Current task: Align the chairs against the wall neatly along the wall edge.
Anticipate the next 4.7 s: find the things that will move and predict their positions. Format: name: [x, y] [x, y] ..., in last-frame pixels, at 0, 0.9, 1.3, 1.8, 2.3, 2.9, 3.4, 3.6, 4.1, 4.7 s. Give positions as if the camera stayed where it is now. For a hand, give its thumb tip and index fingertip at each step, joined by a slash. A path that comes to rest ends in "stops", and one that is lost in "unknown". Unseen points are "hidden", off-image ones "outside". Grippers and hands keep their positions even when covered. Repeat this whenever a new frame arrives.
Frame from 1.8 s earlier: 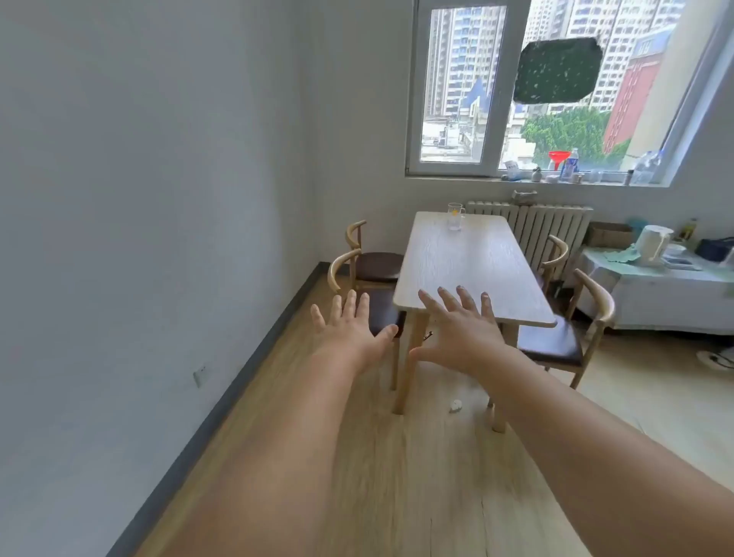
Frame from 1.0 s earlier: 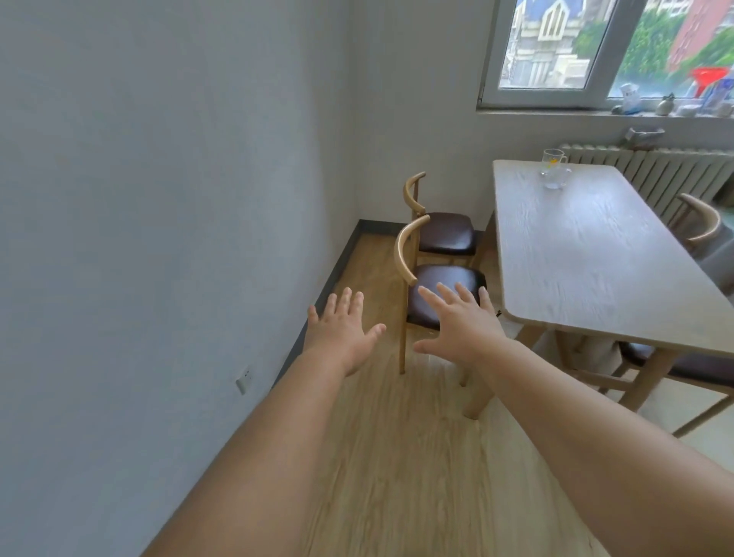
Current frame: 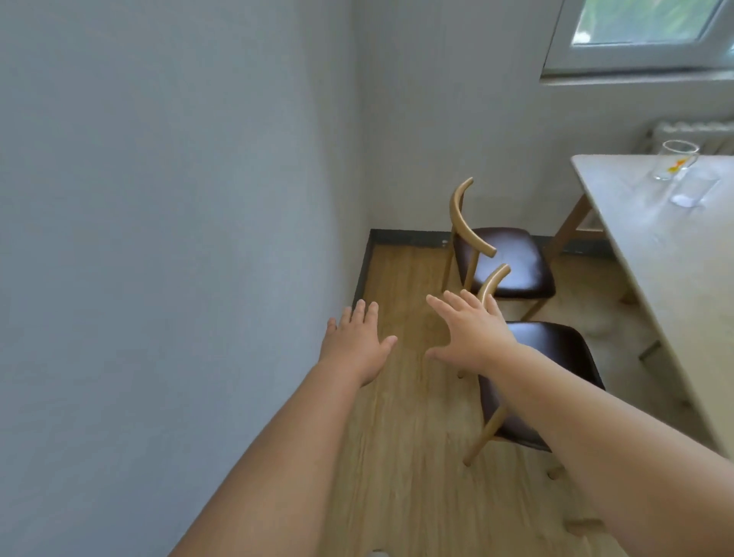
wooden chair with brown seat: [505, 262] [505, 262] [505, 262] [499, 260] [497, 263] [443, 253] [407, 254] stops
left hand: [393, 332]/[372, 298] [430, 219]/[425, 209] [452, 208]/[447, 207] [474, 226]/[461, 235] [468, 231]/[461, 237] [408, 222]/[400, 229] [359, 221]/[356, 225] [358, 217]/[356, 221] [396, 208]/[392, 204] [476, 267]/[471, 264]
right hand: [424, 348]/[428, 289] [450, 225]/[460, 203] [465, 217]/[482, 203] [475, 243]/[487, 238] [469, 252]/[471, 250] [401, 240]/[414, 238] [361, 241]/[365, 238] [364, 237]/[368, 236] [415, 232]/[425, 230] [499, 286]/[517, 280]

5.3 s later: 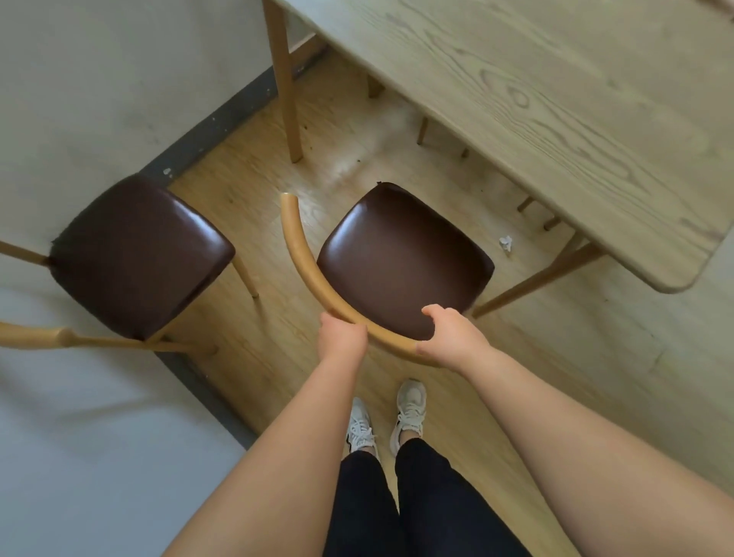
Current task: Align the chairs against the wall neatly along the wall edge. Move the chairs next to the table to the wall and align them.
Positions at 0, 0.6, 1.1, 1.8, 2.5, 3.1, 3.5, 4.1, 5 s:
wooden chair with brown seat: [401, 260] [395, 259] [377, 294] [279, 380] [261, 386] [261, 386] [261, 386] [261, 386] hidden
left hand: [357, 325]/[334, 319] [388, 325]/[379, 333] [359, 388]/[351, 393] [187, 554]/[187, 554] outside [365, 449]/[347, 418] [580, 387]/[551, 344] outside outside
right hand: [416, 345]/[424, 306] [454, 364]/[431, 354] [433, 427]/[410, 416] outside [284, 552]/[278, 533] [433, 439]/[426, 397] [640, 414]/[636, 368] outside outside

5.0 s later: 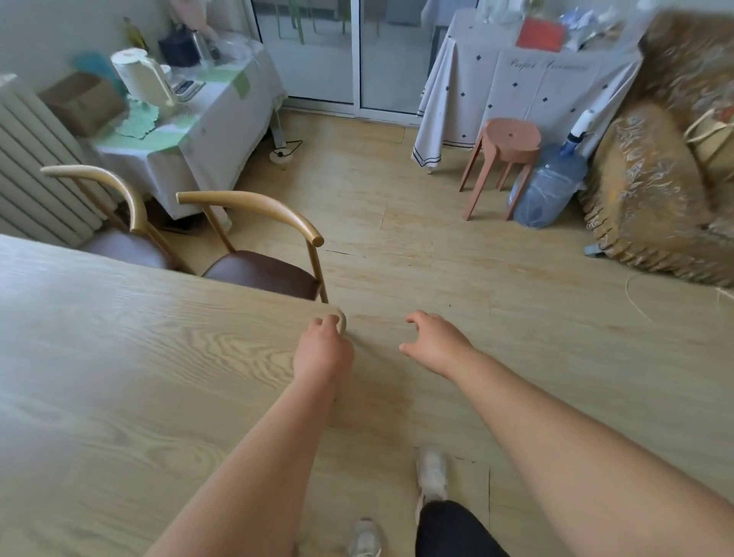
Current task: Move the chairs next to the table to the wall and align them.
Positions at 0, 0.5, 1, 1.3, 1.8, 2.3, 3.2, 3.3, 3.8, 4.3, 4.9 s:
wooden chair with brown seat: [262, 273] [262, 273] [262, 273] [262, 273] [250, 263] [256, 267] [328, 262] [338, 266] [371, 273] [391, 270] [394, 272]
left hand: [336, 339]/[335, 319] [334, 238]/[324, 234] [297, 204]/[286, 205] [293, 205]/[282, 213] [303, 221]/[293, 231] [313, 228]/[300, 234] [394, 261]/[386, 258] [405, 271]/[397, 270] [443, 287]/[430, 288] [456, 287]/[467, 313] [453, 275]/[458, 286]
right hand: [402, 345]/[408, 317] [388, 224]/[384, 210] [332, 184]/[325, 178] [307, 183]/[300, 178] [280, 204]/[280, 203] [288, 218]/[288, 214] [378, 227]/[380, 222] [385, 227]/[387, 224] [425, 240]/[424, 237] [442, 234]/[444, 234] [440, 234]/[444, 233]

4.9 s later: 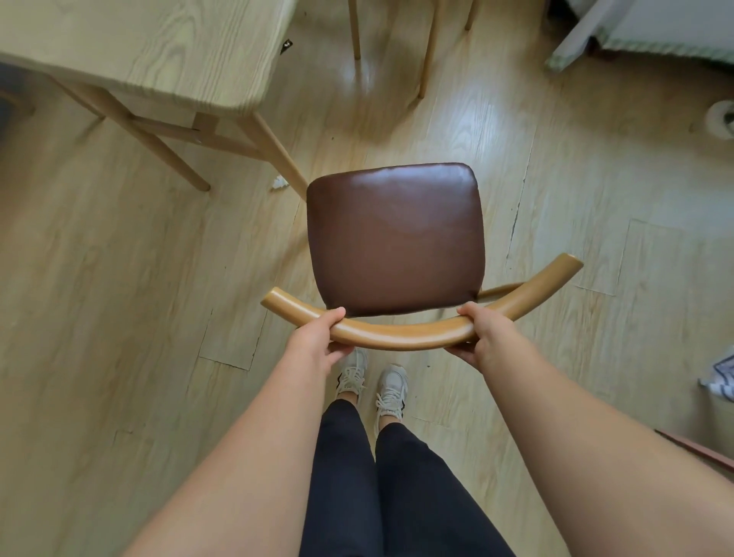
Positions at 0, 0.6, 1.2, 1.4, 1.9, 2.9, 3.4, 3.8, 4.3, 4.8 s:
wooden chair with brown seat: [396, 241] [335, 277] [118, 327] [35, 336] outside outside outside outside outside outside
left hand: [349, 314]/[338, 322] [278, 323]/[265, 334] [1, 401]/[29, 408] outside outside outside outside outside outside outside
right hand: [448, 313]/[456, 324] [395, 306]/[413, 319] [149, 347]/[196, 348] [48, 353]/[109, 344] outside outside outside outside outside outside

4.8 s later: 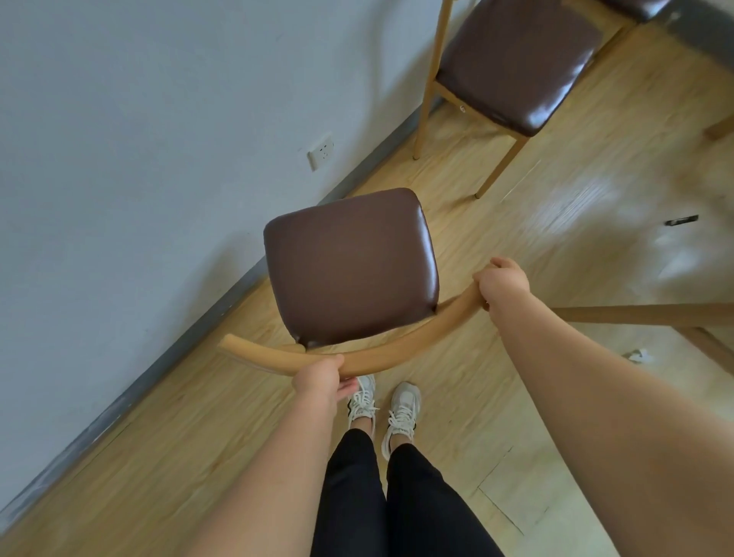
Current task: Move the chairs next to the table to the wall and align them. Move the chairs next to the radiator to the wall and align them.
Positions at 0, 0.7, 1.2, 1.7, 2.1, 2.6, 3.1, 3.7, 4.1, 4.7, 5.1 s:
wooden chair with brown seat: [352, 269] [415, 244] [453, 242] [429, 225] [420, 216] [424, 206] [415, 181] [432, 167] stops
left hand: [346, 362]/[341, 370] [337, 291]/[340, 285] [404, 293]/[393, 281] [328, 207]/[330, 196] [316, 197]/[308, 172] [320, 163]/[320, 151] [303, 88]/[309, 64] [317, 93]/[326, 80] [394, 109]/[404, 102] [721, 475]/[701, 422] outside
right hand: [480, 276]/[498, 255] [493, 324]/[505, 323] [477, 331]/[489, 342] [382, 286]/[380, 290] [337, 251]/[338, 249] [324, 216]/[329, 209] [296, 139]/[309, 123] [336, 127]/[352, 128] [412, 165]/[435, 178] outside outside

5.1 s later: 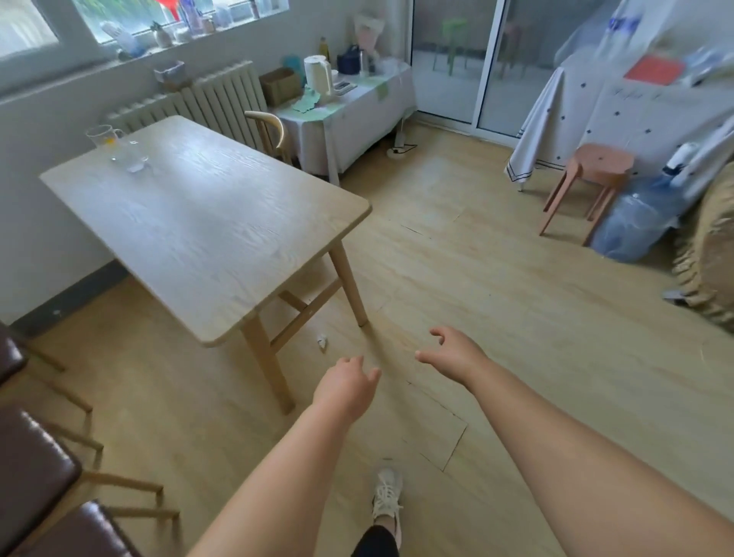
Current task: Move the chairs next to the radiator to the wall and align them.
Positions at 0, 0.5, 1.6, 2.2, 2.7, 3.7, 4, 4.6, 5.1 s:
wooden chair with brown seat: [270, 138] [270, 138] [270, 138] [270, 138] [270, 138] [250, 132] [260, 126] [300, 114] [338, 116]
left hand: [376, 366]/[358, 352] [407, 229]/[393, 229] [358, 123]/[347, 133] [308, 104]/[309, 118] [284, 116]/[291, 130] [280, 134]/[284, 141] [285, 129]/[290, 134] [315, 120]/[321, 127] [351, 117]/[356, 130]
right hand: [416, 355]/[431, 331] [450, 225]/[460, 214] [379, 107]/[376, 107] [327, 83]/[324, 87] [286, 98]/[286, 102] [272, 126]/[273, 124] [276, 122]/[279, 120] [307, 112]/[309, 111] [339, 109]/[339, 108]

